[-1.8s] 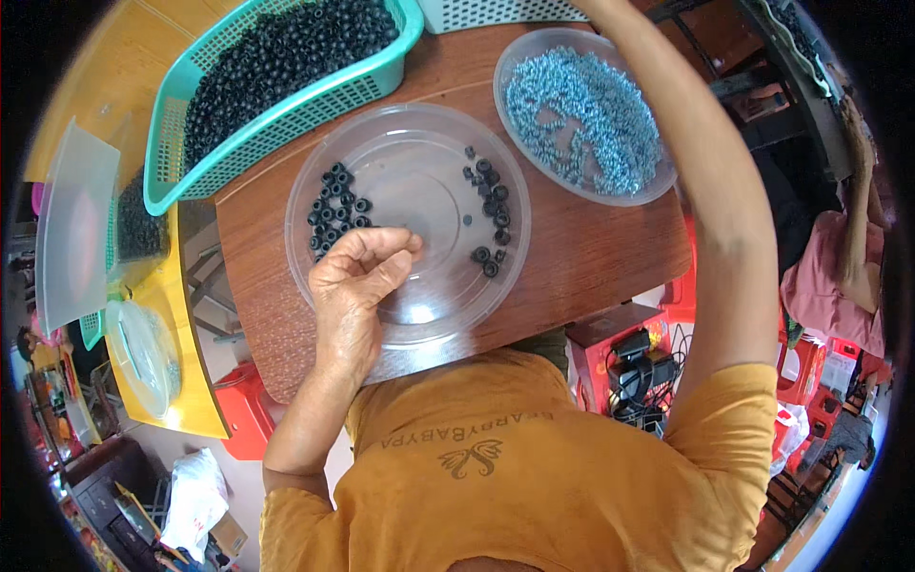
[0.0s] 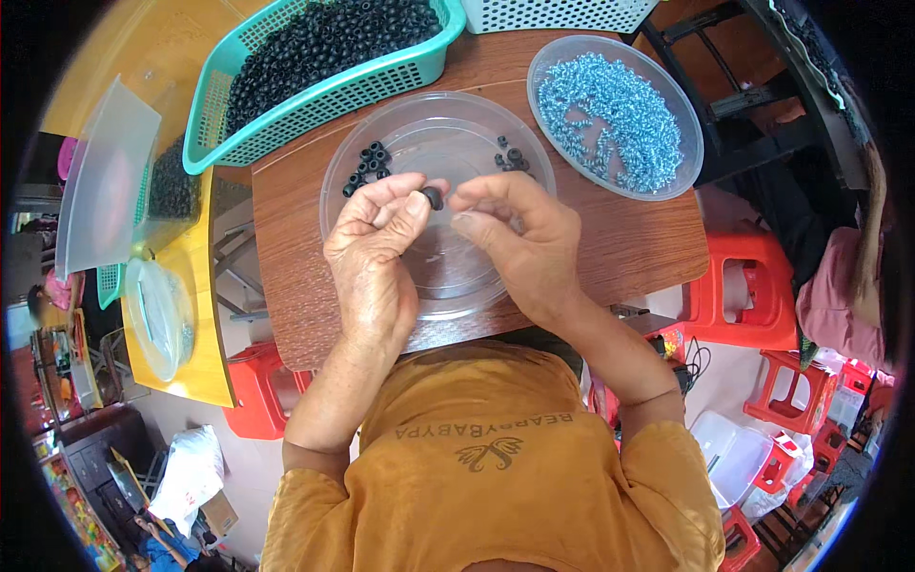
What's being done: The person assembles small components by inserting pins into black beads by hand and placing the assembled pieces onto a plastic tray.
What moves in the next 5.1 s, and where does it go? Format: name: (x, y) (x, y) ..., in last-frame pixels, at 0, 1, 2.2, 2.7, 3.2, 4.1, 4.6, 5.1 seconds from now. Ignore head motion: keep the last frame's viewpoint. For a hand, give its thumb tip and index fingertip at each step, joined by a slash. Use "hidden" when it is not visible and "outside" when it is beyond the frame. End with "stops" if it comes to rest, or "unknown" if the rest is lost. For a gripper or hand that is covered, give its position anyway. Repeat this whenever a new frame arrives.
black bead: (432, 197) (446, 242) (456, 238) stops
left hand: (425, 201)/(416, 182) (444, 245)/(435, 226) (447, 234)/(448, 229) stops
right hand: (460, 225)/(461, 204) (471, 243)/(476, 235) (604, 128)/(606, 127) (577, 140)/(577, 133) (581, 129)/(578, 121) (594, 123)/(592, 118) (599, 152)/(593, 152) (586, 145)/(585, 142)

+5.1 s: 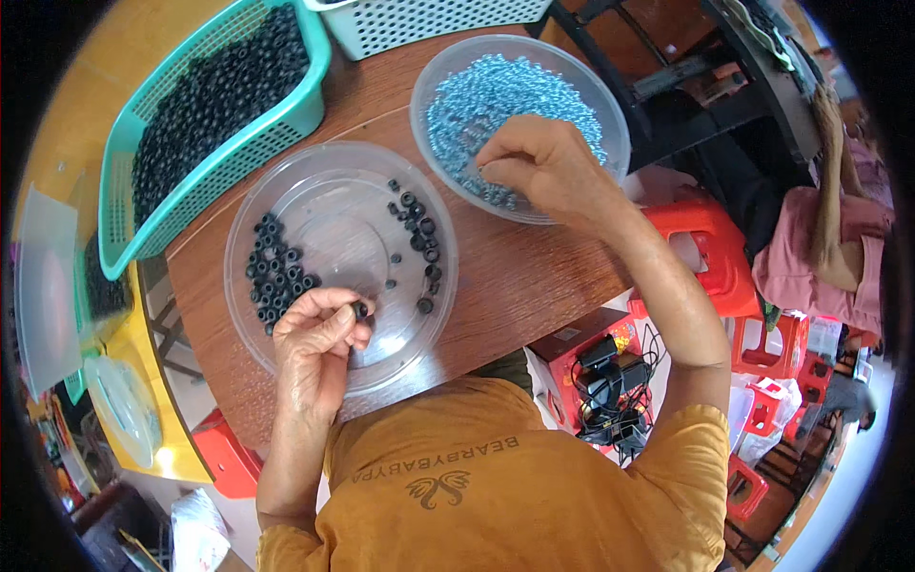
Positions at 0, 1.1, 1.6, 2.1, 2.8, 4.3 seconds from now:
right hand: (487, 174)/(487, 169) (364, 240)/(364, 231) (424, 143)/(417, 138) (514, 166)/(509, 153) (509, 167)/(498, 152) (494, 178)/(488, 169)

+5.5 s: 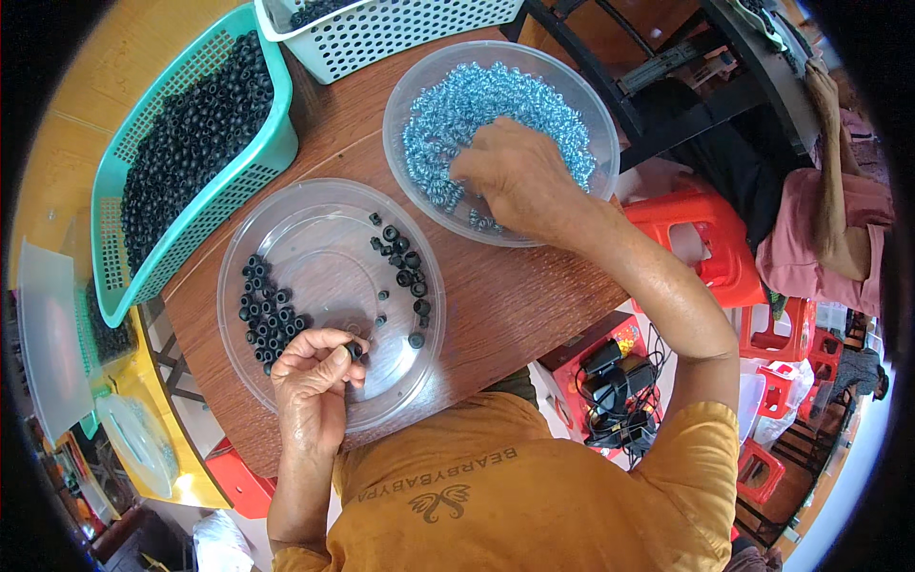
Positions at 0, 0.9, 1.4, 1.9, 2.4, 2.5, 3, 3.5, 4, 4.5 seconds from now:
black bead: (353, 350) (353, 350) (354, 349) (354, 349) (355, 348) (356, 351) (359, 350) (365, 363) (335, 353) (304, 343)
small blue metal pin: hidden hidden hidden hidden hidden hidden (349, 285) (349, 285) (327, 299) hidden
small blue metal pin: hidden hidden hidden hidden hidden hidden (352, 283) (352, 283) (329, 297) hidden
left hand: (341, 349)/(341, 342) (342, 350)/(342, 343) (342, 349)/(342, 342) (342, 349)/(342, 342) (344, 349)/(344, 343) (344, 350)/(344, 344) (349, 351)/(348, 341) (359, 366)/(354, 352) (307, 337)/(318, 348) (336, 331)/(322, 304)
right hand: (482, 179)/(471, 178) (489, 172)/(487, 166) (470, 172)/(475, 171) (452, 173)/(452, 169) (459, 165)/(459, 159) (455, 171)/(453, 166) (375, 235)/(388, 223) (357, 281)/(350, 277) (352, 286)/(355, 278) (349, 316)/(354, 307)

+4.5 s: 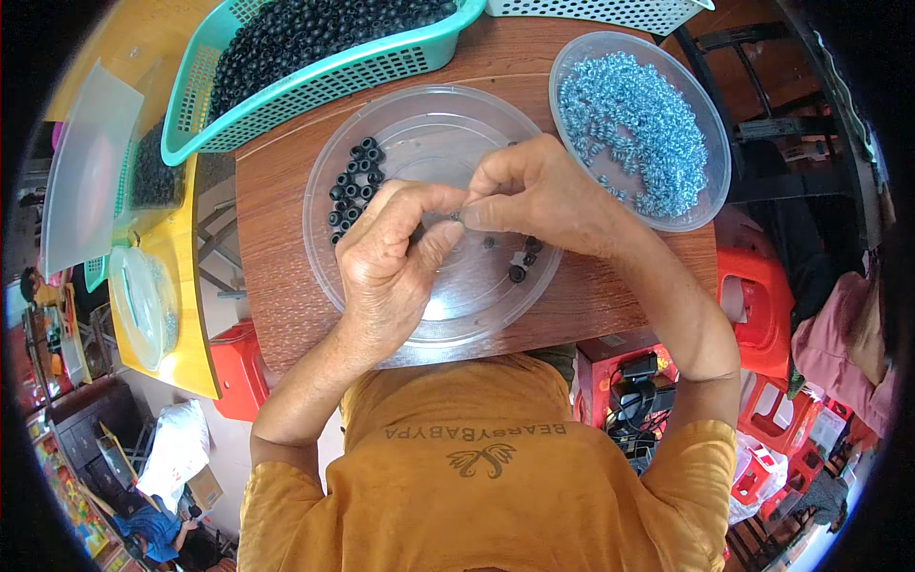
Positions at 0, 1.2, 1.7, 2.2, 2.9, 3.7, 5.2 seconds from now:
black bead: (416, 232) (407, 205) hidden hidden (414, 201) (425, 211) (398, 251)
small blue metal pin: hidden hidden (442, 197) (449, 198) (455, 199) (454, 201) (483, 153)
left hand: (456, 232)/(454, 199) (449, 198)/(446, 177) (433, 172)/(438, 183) (416, 167)/(433, 183) (447, 190)/(447, 190) (418, 211)/(432, 189) (393, 261)/(396, 236)
right hand: (471, 223)/(474, 218) (463, 195)/(465, 199) (467, 202)/(467, 200) (473, 196)/(474, 194) (472, 185)/(471, 188) (472, 204)/(475, 203) (509, 203)/(513, 199)

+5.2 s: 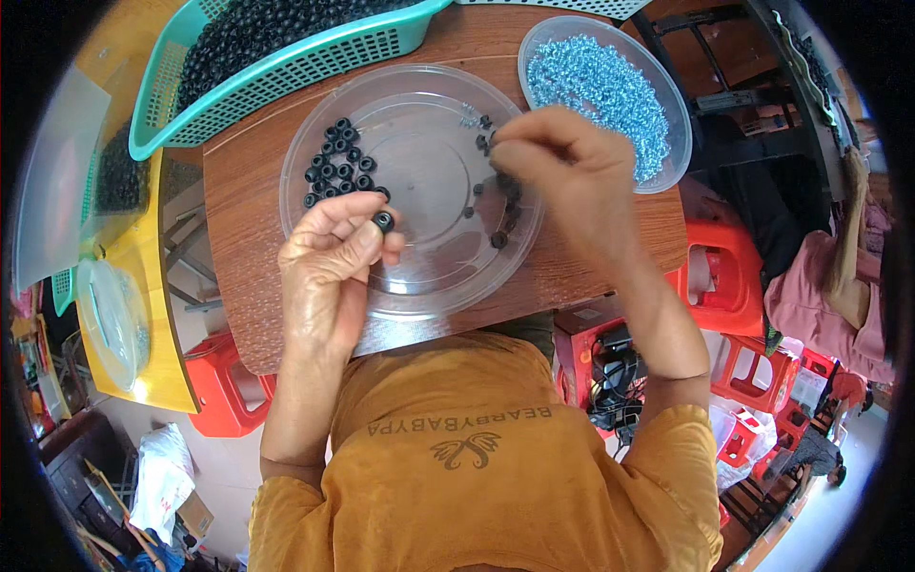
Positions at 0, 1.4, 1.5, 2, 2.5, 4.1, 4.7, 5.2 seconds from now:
black bead: (383, 222) (420, 220) (421, 217) (423, 217) (422, 215) (440, 213) stops
small black cap: (467, 212) hidden hidden hidden hidden hidden (442, 203) (448, 206)
left hand: (379, 232)/(380, 208) (407, 228)/(404, 208) (408, 227)/(404, 206) (416, 226)/(408, 204) (413, 221)/(409, 201) (416, 218)/(415, 202) (418, 218)/(404, 200) (422, 220)/(408, 205)
right hand: (492, 168)/(495, 165) (450, 221)/(447, 208) (451, 218)/(449, 205) (444, 222)/(441, 208) (446, 218)/(441, 211) (452, 232)/(451, 195) (452, 234)/(452, 195) (456, 218)/(456, 197)

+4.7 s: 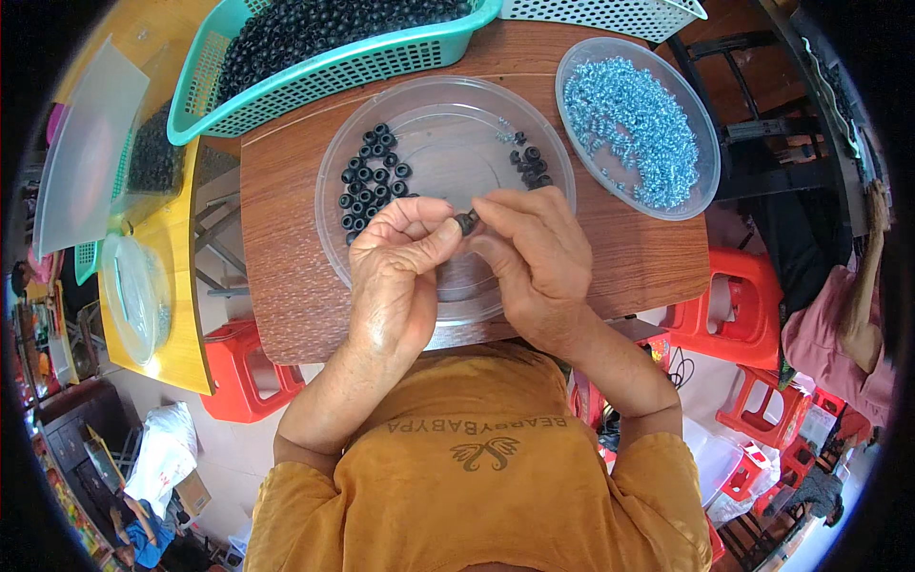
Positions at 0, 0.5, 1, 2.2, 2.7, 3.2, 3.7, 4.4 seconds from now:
left hand: (450, 229)/(437, 211) (454, 231)/(441, 216) (452, 230)/(437, 217) (445, 230)/(429, 220) (455, 232)/(437, 224) (442, 238)/(435, 216) (477, 226)/(482, 198) (526, 163)/(529, 147)
right hand: (481, 247)/(485, 209) (486, 232)/(488, 212) (480, 240)/(483, 211) (472, 241)/(478, 204) (486, 250)/(480, 208) (482, 209)/(480, 183) outside (592, 112)/(588, 102)

